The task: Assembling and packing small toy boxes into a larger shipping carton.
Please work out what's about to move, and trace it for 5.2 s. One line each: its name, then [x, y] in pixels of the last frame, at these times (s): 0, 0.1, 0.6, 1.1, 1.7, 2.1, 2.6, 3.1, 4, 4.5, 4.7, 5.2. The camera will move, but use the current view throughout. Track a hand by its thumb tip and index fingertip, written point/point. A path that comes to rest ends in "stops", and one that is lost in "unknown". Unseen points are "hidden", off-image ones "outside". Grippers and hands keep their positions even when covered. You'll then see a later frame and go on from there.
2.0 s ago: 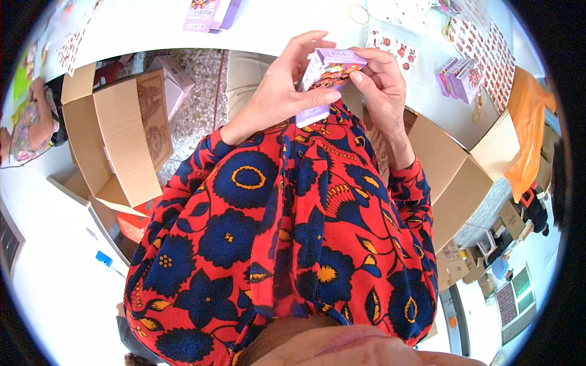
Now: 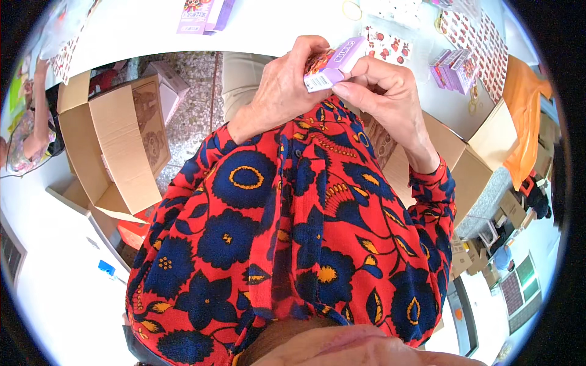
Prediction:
small purple toy box: [331, 64] [332, 64] [333, 79] [327, 87] [326, 89] [331, 98] [328, 103] [325, 109] [324, 100] [326, 106] stops
left hand: [335, 83]/[322, 45] [337, 85]/[324, 47] [343, 106]/[340, 65] [345, 110]/[344, 69] [340, 111]/[346, 74] [342, 122]/[348, 87] [343, 118]/[351, 89] [340, 117]/[347, 95] [329, 88]/[339, 79] [338, 104]/[344, 88] stops
right hand: [339, 87]/[337, 84] [340, 87]/[338, 83] [374, 64]/[379, 44] [340, 76]/[336, 57] [354, 84]/[357, 51] [370, 70]/[357, 56] [359, 81]/[352, 70] [354, 88]/[349, 79] [346, 91]/[338, 61] [346, 99]/[328, 68] [345, 102]/[322, 74] [343, 99]/[326, 73]

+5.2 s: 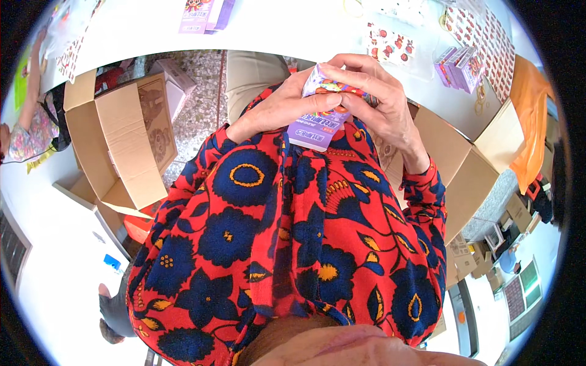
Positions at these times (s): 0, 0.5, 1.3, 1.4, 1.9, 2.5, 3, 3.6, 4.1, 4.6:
small purple toy box: [325, 105] [328, 95] [324, 103] [326, 103] [324, 105] [332, 84] [332, 45] [337, 33] [313, 19] [281, 13]
left hand: [338, 98]/[345, 83] [326, 81]/[324, 48] [316, 78]/[318, 66] [317, 76]/[318, 65] [311, 77]/[313, 72] [323, 85]/[360, 57] [328, 58]/[330, 49] [334, 56]/[337, 42] [320, 29]/[317, 16] [296, 26]/[294, 12]
right hand: [344, 98]/[325, 71] [343, 87]/[336, 58] [341, 85]/[334, 69] [343, 83]/[336, 69] [340, 86]/[336, 73] [345, 54]/[335, 50] [349, 54]/[350, 32] [349, 41]/[356, 28] [313, 24]/[308, 8] unknown

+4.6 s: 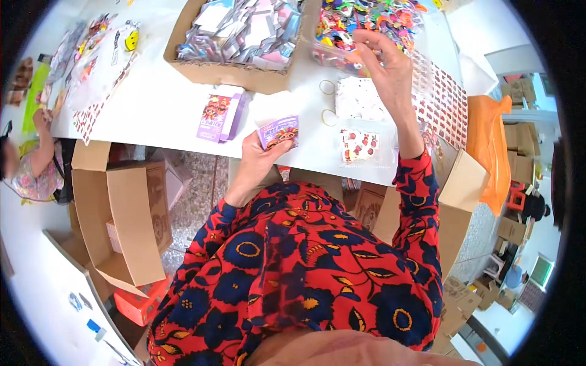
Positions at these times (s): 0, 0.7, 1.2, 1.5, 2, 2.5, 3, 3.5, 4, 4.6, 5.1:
small purple toy box: [278, 130] [269, 128] [282, 125] [303, 129] [301, 135] [303, 133] [307, 141] [317, 142] [324, 142] [327, 144] [328, 145]
flat card packet: hidden [268, 37] [289, 48] [319, 119] hidden hidden hidden hidden hidden hidden hidden
left hand: [290, 142]/[288, 129] [278, 144]/[274, 128] [287, 143]/[282, 126] [305, 147]/[303, 129] [312, 147]/[308, 131] [308, 148]/[306, 133] [313, 156]/[310, 140] [320, 155]/[319, 141] [326, 156]/[325, 142] stops
right hand: [357, 47]/[353, 34] [284, 37]/[268, 30] [324, 32]/[310, 21] [356, 106]/[335, 95] [330, 130]/[316, 117] [378, 107]/[377, 97] [363, 106]/[362, 101] [384, 95]/[386, 93] [386, 94]/[384, 86] [392, 95]/[391, 83] [396, 102]/[395, 91]

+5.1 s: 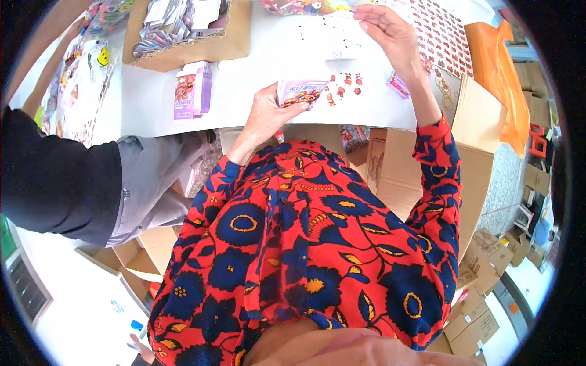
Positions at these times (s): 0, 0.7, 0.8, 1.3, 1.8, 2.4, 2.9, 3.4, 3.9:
small purple toy box: [301, 92] [289, 88] [290, 89] [292, 93] [305, 98] [310, 90] [275, 93] [260, 84] [274, 72]
left hand: [306, 106]/[301, 92] [295, 103]/[292, 90] [295, 104]/[292, 91] [297, 108]/[290, 96] [308, 114]/[307, 98] [313, 109]/[307, 96] [283, 104]/[280, 88] [271, 100]/[268, 84] [284, 97]/[278, 80]
right hand: [365, 29]/[360, 17] [351, 64]/[347, 52] [354, 78]/[350, 66] [361, 83]/[354, 70] [357, 65]/[355, 37] [321, 65]/[316, 49] outside outside outside

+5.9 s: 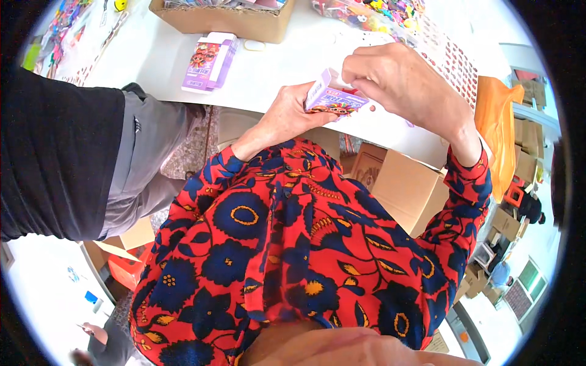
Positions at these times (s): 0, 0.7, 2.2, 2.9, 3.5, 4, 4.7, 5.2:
small purple toy box: [335, 98] [329, 98] [324, 95] [321, 93] [285, 84] [294, 95] [319, 116] [322, 122]
small red plastic toy: [348, 89] [327, 83] [331, 91] [335, 86] [303, 68] [308, 79] [315, 117] [329, 108]
left hand: [336, 116]/[337, 99] [332, 115]/[335, 93] [327, 112]/[327, 89] [322, 106]/[322, 87] [300, 99]/[298, 76] [305, 108]/[304, 85] [313, 124]/[318, 101] [306, 120]/[328, 104]
right hand: [358, 81]/[358, 80] [396, 82]/[388, 73] [356, 85]/[360, 83] [375, 82]/[365, 72] [392, 88]/[390, 83] [364, 105]/[366, 90] [368, 101]/[370, 98] [376, 98]/[376, 94]

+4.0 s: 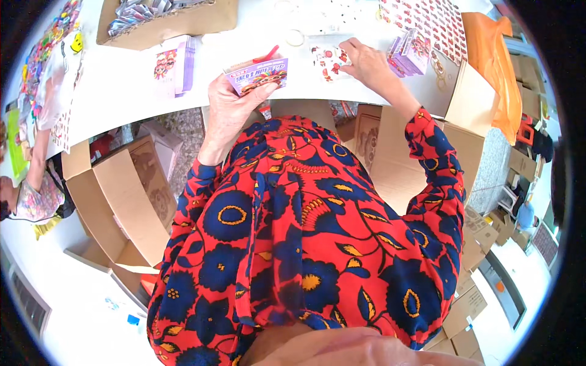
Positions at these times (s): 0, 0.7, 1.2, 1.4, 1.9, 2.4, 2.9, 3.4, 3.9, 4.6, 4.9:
small purple toy box: [257, 75] [291, 89] [294, 95] [293, 89] [304, 75] [312, 77] [298, 74] [294, 74] [296, 74] [294, 74] [303, 72]
small red plastic toy: [267, 55] [286, 91] [301, 78] [306, 73] [318, 62] [322, 66] [309, 60] [306, 60] [308, 61] [306, 60] [315, 59]
red cartoon sticker sheet: [331, 62] [329, 58] [332, 60] [334, 56] [365, 43] hidden hidden hidden hidden hidden hidden
white speckled sticker sheet: [325, 16] [325, 16] [325, 16] [325, 16] [325, 16] [325, 16] [325, 16] [325, 16] [326, 13] [325, 11] [339, 8]
left hand: [272, 85]/[266, 62] [287, 99]/[284, 75] [278, 97]/[294, 75] [290, 96]/[290, 75] [307, 87]/[308, 69] [314, 92]/[313, 72] [299, 89]/[294, 75] [296, 88]/[289, 75] [298, 89]/[292, 77] stops
right hand: [344, 65]/[343, 49] [347, 60]/[348, 55] [354, 54]/[353, 50] [357, 49]/[354, 41] [377, 41]/[374, 36] [339, 62]/[336, 51] [357, 31]/[356, 27] [344, 20]/[350, 14] [344, 20]/[346, 15] [349, 12]/[349, 12] [369, 4]/[369, 3]

